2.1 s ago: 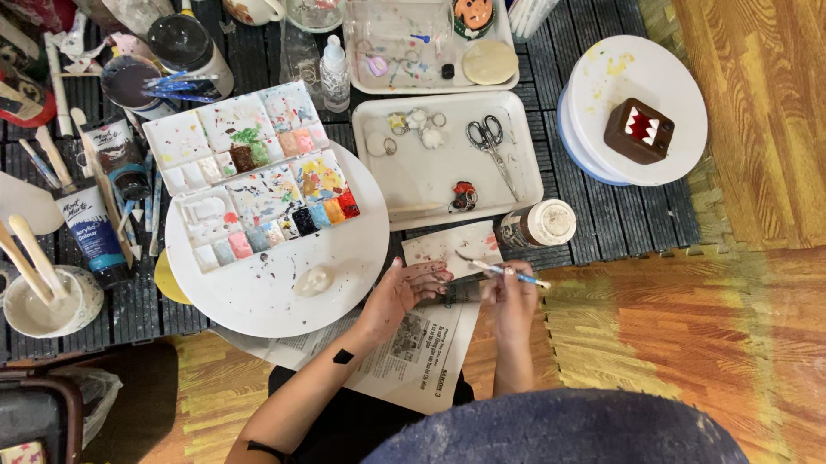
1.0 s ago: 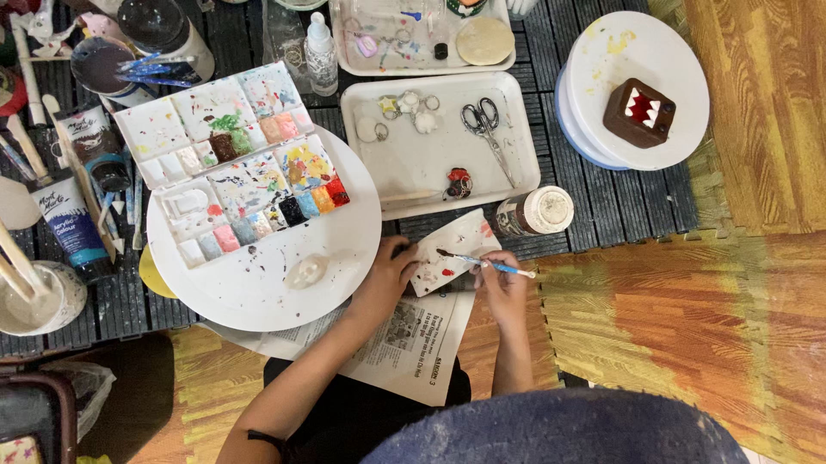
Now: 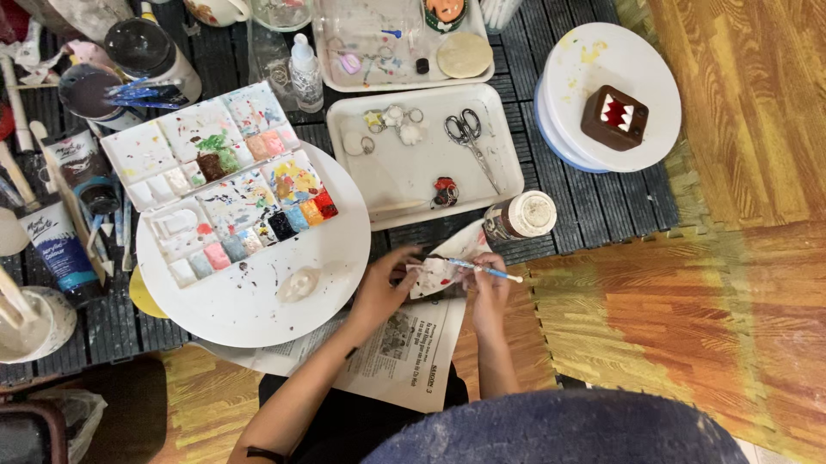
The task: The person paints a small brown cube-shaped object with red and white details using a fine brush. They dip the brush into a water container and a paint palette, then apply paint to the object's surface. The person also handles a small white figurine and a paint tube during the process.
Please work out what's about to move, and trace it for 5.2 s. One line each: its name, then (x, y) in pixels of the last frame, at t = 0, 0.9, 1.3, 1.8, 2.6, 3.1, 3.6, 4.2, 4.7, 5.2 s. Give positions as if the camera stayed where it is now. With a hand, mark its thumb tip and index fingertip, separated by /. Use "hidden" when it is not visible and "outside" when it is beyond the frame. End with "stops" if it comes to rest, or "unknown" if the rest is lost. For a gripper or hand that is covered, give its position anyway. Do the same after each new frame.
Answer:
blue-handled fine paintbrush: (475, 267) (446, 280) (454, 285) (464, 280) (485, 260) (478, 261) (474, 261) (463, 211) (223, 206) (298, 162)
paint-stained paper towel: (448, 260) (439, 245) (438, 248) (445, 251) (446, 250) (454, 256) (444, 254) (431, 258) stops
left hand: (418, 274)/(417, 249) (406, 259)/(395, 238) (411, 264)/(403, 249) (416, 267)/(416, 252) (410, 266)/(406, 242) (421, 275)/(421, 249) (398, 265)/(404, 238) (334, 348)/(320, 349) (70, 382)/(83, 362) (96, 300)/(71, 278)
right hand: (477, 265)/(475, 265) (445, 284)/(451, 278) (454, 287)/(455, 281) (465, 281)/(464, 277) (500, 254)/(492, 256) (491, 256)/(481, 257) (486, 257)/(474, 257) (469, 216)/(469, 206) (223, 217)/(207, 210) (289, 182)/(280, 171)

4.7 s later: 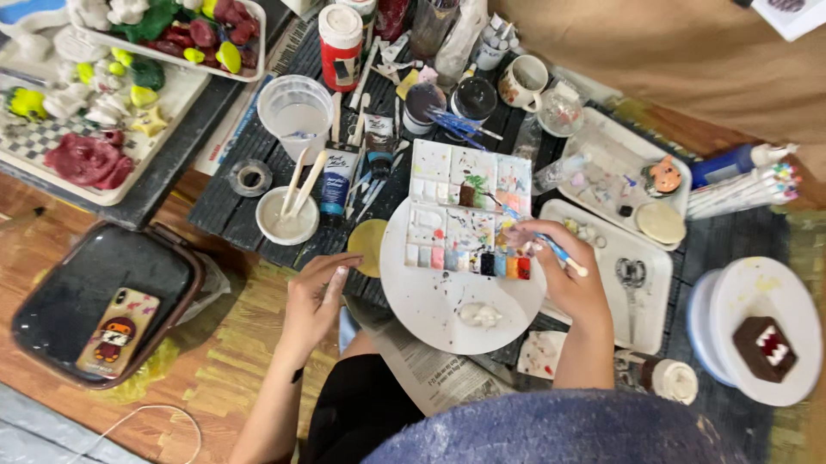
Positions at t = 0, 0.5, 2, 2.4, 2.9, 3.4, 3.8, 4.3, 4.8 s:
blue-handled fine paintbrush: (539, 236) (587, 238) (644, 308) (632, 377) (630, 402) (628, 424) (645, 447) (624, 432) (608, 391)
white jar with black and blue label: (471, 108) (471, 108) (478, 98) (578, 320) (549, 386) (530, 403) (541, 405) (523, 417) (524, 375)
black jar lid: (474, 98) (474, 98) (485, 80) (620, 352) (609, 405) (581, 419) (592, 434) (571, 443) (577, 389)
left hand: (345, 269)/(355, 261) (389, 226)/(391, 202) (490, 108)/(497, 53) (597, 362)/(648, 352) (560, 455)/(574, 384) (533, 445)/(527, 375) (538, 398)/(538, 388) (521, 382)/(520, 448) (519, 374)/(523, 380)
right hand: (534, 243)/(521, 229) (563, 244)/(564, 233) (616, 316)/(620, 305) (599, 372)/(633, 353) (614, 409)/(607, 368) (586, 434)/(607, 429) (598, 444)/(619, 441) (568, 462)/(598, 450) (567, 392)/(586, 387)

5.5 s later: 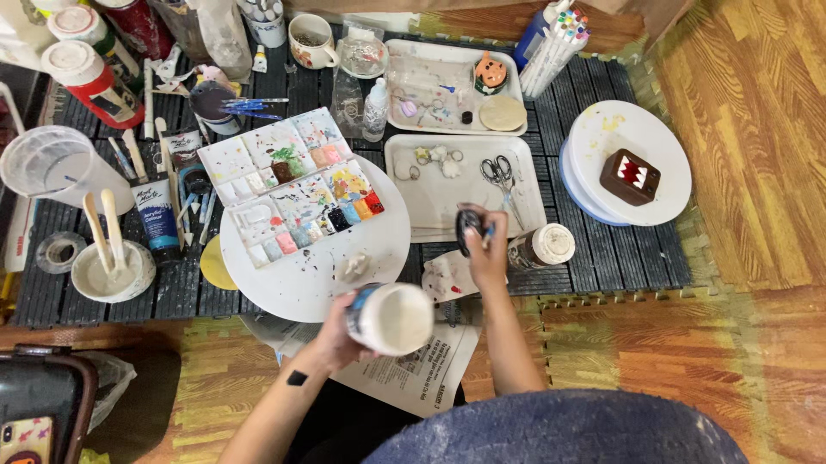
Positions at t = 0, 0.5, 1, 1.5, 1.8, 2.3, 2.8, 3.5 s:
blue-handled fine paintbrush: (490, 232) (459, 182) (457, 256) (371, 328) (348, 333) (338, 338) (356, 322) (374, 314)
white jar with black and blue label: (386, 318) (277, 288) (291, 289) (274, 300) (263, 303) (256, 301) (258, 291) (262, 287)
black jar lid: (469, 232) (422, 190) stops
left hand: (349, 287)/(391, 300) (220, 289)/(276, 267) (239, 284)/(284, 257) (221, 302)/(254, 248) (214, 314)/(241, 246) (210, 317)/(236, 235) (214, 308)/(236, 225) (228, 304)/(235, 226)
right hand: (470, 229)/(485, 225) (446, 177)/(465, 164) (475, 246)/(467, 246) (388, 333)/(386, 324) (380, 339)/(370, 329) (352, 351)/(353, 336) (376, 331)/(373, 321) (411, 312)/(401, 300)

